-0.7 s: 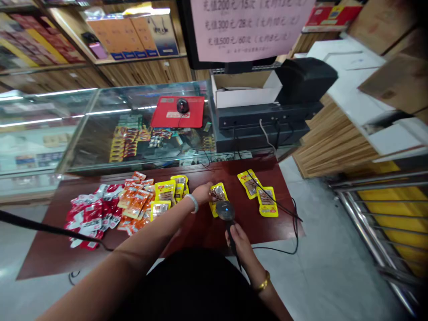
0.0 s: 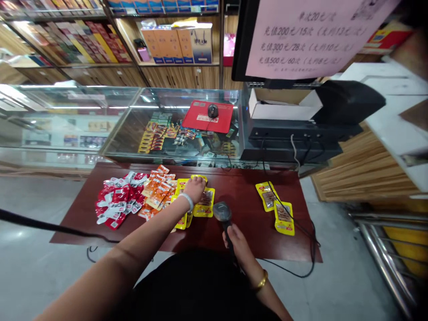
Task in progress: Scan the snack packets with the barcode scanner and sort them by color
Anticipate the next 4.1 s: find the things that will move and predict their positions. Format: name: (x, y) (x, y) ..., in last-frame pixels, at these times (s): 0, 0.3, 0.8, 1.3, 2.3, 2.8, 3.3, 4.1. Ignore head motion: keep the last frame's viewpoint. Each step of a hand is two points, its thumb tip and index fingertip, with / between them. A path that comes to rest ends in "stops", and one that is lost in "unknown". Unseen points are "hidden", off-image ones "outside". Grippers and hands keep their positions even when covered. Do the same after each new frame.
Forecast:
black handheld barcode scanner: (223, 218) (241, 219) (268, 225) (243, 216) (284, 245) (259, 229) (205, 217) (207, 220)
yellow snack packet: (205, 202) (214, 203) stops
yellow snack packet: (267, 195) (267, 195) (270, 193) hidden (210, 190) stops
yellow snack packet: (284, 217) (284, 217) (284, 217) (284, 217) (286, 215) (238, 211) (194, 211) (182, 206)
left hand: (203, 196)/(205, 186) (236, 192)/(234, 184) (266, 189)/(260, 186) unknown
right hand: (229, 226)/(225, 229) (246, 230)/(239, 230) (272, 236)/(264, 236) (250, 225)/(242, 224) (290, 256)/(279, 259) (265, 239)/(258, 245) (211, 225)/(210, 234) (209, 228)/(209, 236)

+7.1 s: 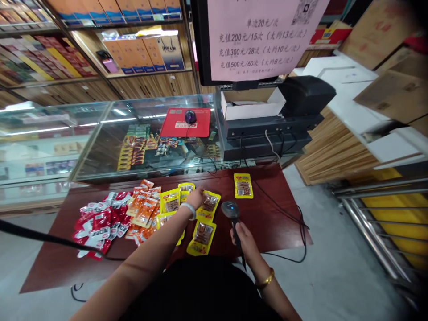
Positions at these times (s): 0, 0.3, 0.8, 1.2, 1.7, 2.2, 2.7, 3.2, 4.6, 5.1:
black handheld barcode scanner: (232, 215) (237, 209) (252, 214) (245, 219) (246, 220) (242, 220) (213, 221) (201, 224) (213, 224) (226, 218)
yellow snack packet: (202, 237) (202, 237) (202, 237) (208, 238) (228, 211) (232, 218) stops
yellow snack packet: hidden (222, 200) (238, 203) (238, 200) (238, 200) (238, 200) (238, 200) (238, 200) hidden hidden
yellow snack packet: (166, 222) (166, 222) (166, 222) (166, 222) (166, 222) (166, 222) (168, 231) (186, 220) (236, 198) (236, 198)
yellow snack packet: (171, 201) (171, 201) (171, 201) (171, 201) (171, 201) (171, 201) (171, 201) (171, 201) hidden (217, 194)
right hand: (236, 223)/(233, 228) (243, 219)/(239, 224) (257, 223)/(251, 231) (250, 228)/(246, 236) (251, 230)/(246, 235) (245, 229)/(242, 236) (217, 229)/(218, 236) (206, 233)/(206, 236) (218, 234)/(218, 239) (231, 229)/(227, 232)

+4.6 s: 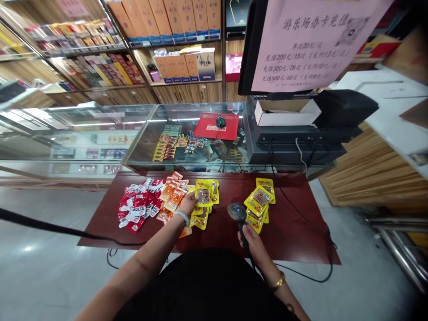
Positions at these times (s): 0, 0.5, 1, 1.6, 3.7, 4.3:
black handheld barcode scanner: (238, 217) (251, 213) (258, 216) (241, 215) (235, 220) (243, 218)
yellow snack packet: hidden (245, 190) (274, 183) stops
yellow snack packet: hidden (197, 199) (197, 199) (196, 199) (286, 207) (286, 207)
yellow snack packet: hidden hidden hidden (201, 216) hidden (231, 209)
right hand: (243, 226)/(241, 232) (257, 223)/(251, 227) (263, 225)/(258, 231) (246, 224)/(244, 231) (240, 228)/(238, 233) (249, 227)/(245, 233)

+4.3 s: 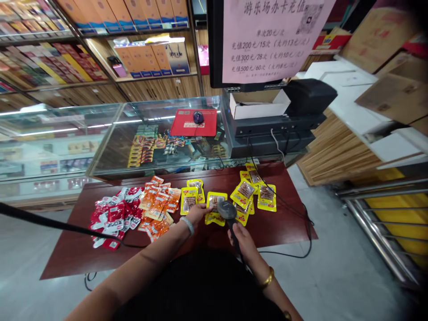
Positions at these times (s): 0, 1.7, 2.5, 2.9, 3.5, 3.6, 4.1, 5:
black handheld barcode scanner: (228, 215) (224, 220) (232, 220) (230, 221) (230, 208) (234, 208) (250, 212) (183, 217)
yellow snack packet: (189, 201) hidden (252, 194) (252, 194) (252, 194) (252, 194) hidden hidden
yellow snack packet: hidden (194, 189) (196, 190) (203, 192) (214, 202) (217, 202) (239, 198) (248, 200)
right hand: (234, 224)/(231, 230) (231, 229)/(228, 233) (237, 228)/(235, 233) (237, 229)/(234, 235) (238, 216)/(233, 221) (241, 216)/(236, 221) (255, 221)/(250, 226) (185, 227)/(189, 232)

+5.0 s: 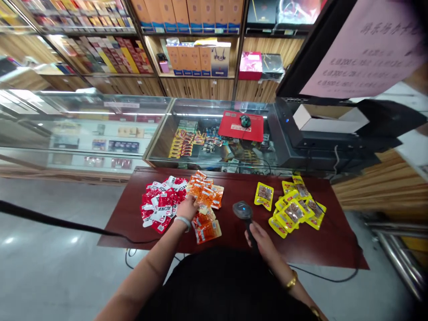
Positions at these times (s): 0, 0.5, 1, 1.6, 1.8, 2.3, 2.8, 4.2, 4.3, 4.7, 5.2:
black handheld barcode scanner: (243, 215) (240, 212) (255, 204) (251, 205) (250, 207) (255, 206) (260, 197) (251, 209) (251, 209) (257, 207) (252, 209)
orange snack packet: hidden (219, 188) (241, 181) (252, 176) stops
orange snack packet: hidden hidden hidden (217, 194) (219, 195) (238, 190) (250, 188) (252, 186) (252, 186) hidden hidden
left hand: (200, 204)/(195, 202) (215, 194)/(215, 195) (239, 188)/(237, 189) (217, 196)/(210, 187) (219, 191)/(215, 187) (232, 181)/(232, 185) (244, 181)/(245, 184) unknown
right hand: (250, 225)/(247, 230) (246, 220)/(242, 222) (263, 211)/(258, 218) (257, 212)/(254, 219) (257, 213)/(252, 218) (262, 212)/(258, 218) (267, 204)/(262, 210) (259, 217)/(253, 220) (260, 217)/(253, 220) (265, 214)/(259, 221) (260, 216)/(254, 220)

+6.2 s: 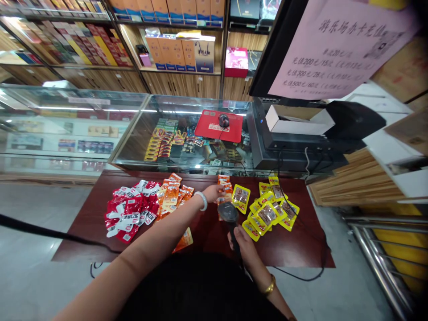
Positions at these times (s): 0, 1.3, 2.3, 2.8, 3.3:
black handheld barcode scanner: (229, 218) (218, 222) (214, 221) (212, 224) (228, 218)
orange snack packet: hidden (206, 217) (224, 216) (224, 216) hidden
orange snack packet: hidden hidden (163, 230) (201, 221) (223, 217)
left hand: (225, 194)/(224, 193) (205, 222)/(204, 217) (170, 244)/(169, 228) (202, 229)/(198, 223) (220, 220)/(217, 211)
right hand: (235, 228)/(230, 233) (224, 231)/(220, 231) (219, 228)/(219, 237) (219, 233)/(216, 233) (233, 227)/(230, 233)

